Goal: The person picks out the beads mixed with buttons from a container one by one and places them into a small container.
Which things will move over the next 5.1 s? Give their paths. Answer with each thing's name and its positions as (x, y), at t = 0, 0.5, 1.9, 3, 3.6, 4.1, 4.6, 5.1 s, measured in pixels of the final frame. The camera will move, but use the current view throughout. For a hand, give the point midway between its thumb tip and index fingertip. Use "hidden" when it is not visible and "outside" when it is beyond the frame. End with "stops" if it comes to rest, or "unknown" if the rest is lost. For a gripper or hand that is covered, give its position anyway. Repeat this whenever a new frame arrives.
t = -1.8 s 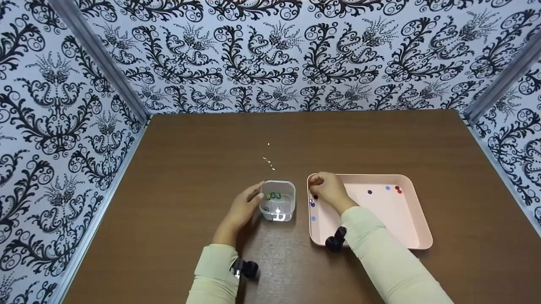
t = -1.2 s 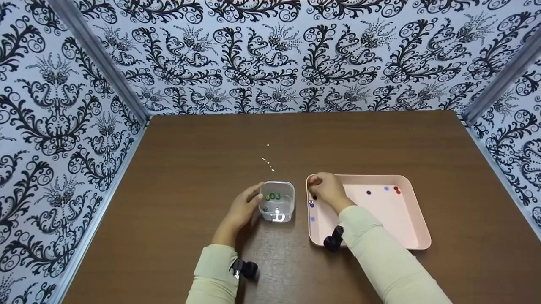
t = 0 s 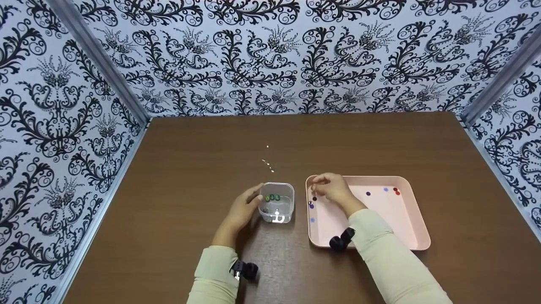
small green glass bead: (314, 187) (315, 185) (314, 180) (308, 179) (302, 182) (298, 182) (295, 183) (292, 184)
right hand: (315, 188) (316, 186) (315, 179) (310, 180) (304, 183) (300, 182) (296, 183) (292, 186)

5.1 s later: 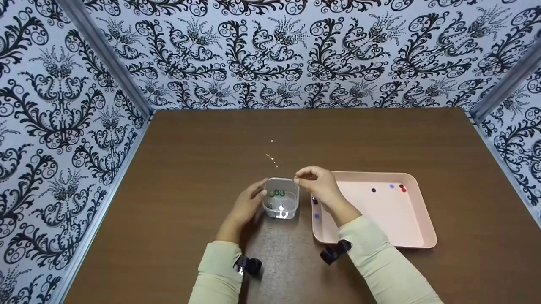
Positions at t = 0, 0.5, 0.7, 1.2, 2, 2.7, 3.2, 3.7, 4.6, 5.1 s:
small green glass bead: (297, 180) (292, 182) (290, 182) (285, 185) (280, 190) (277, 192) hidden hidden hidden hidden
right hand: (297, 181) (293, 183) (291, 183) (285, 186) (281, 190) (279, 192) (277, 187) (280, 182) (294, 175) (304, 169)

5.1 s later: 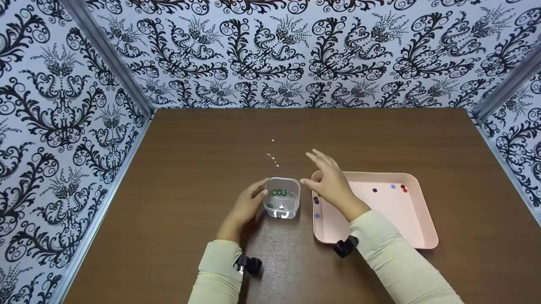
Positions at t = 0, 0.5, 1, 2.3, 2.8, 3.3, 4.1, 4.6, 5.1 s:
right hand: (306, 169) (314, 166) (320, 166) (325, 175) (324, 179) (322, 182) (319, 185) stops

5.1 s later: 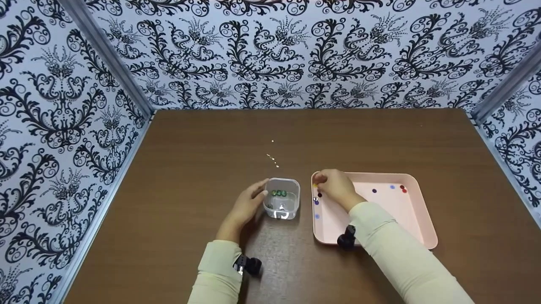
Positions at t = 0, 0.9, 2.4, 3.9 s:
right hand: (318, 187) (320, 188) (322, 180) (319, 175)

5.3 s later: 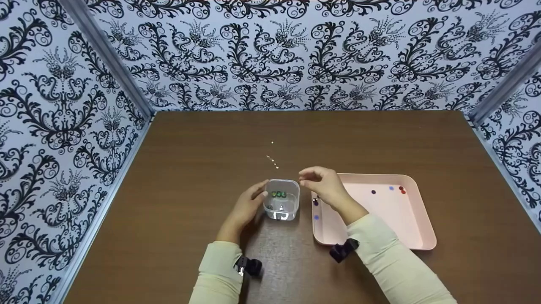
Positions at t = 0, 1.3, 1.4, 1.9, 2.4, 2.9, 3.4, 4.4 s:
small green glass bead: (302, 182) (288, 188) (287, 187) (284, 190) (281, 191) hidden hidden hidden
right hand: (302, 181) (287, 188) (287, 188) (283, 190) (281, 191) (280, 192) (279, 189) (288, 186)

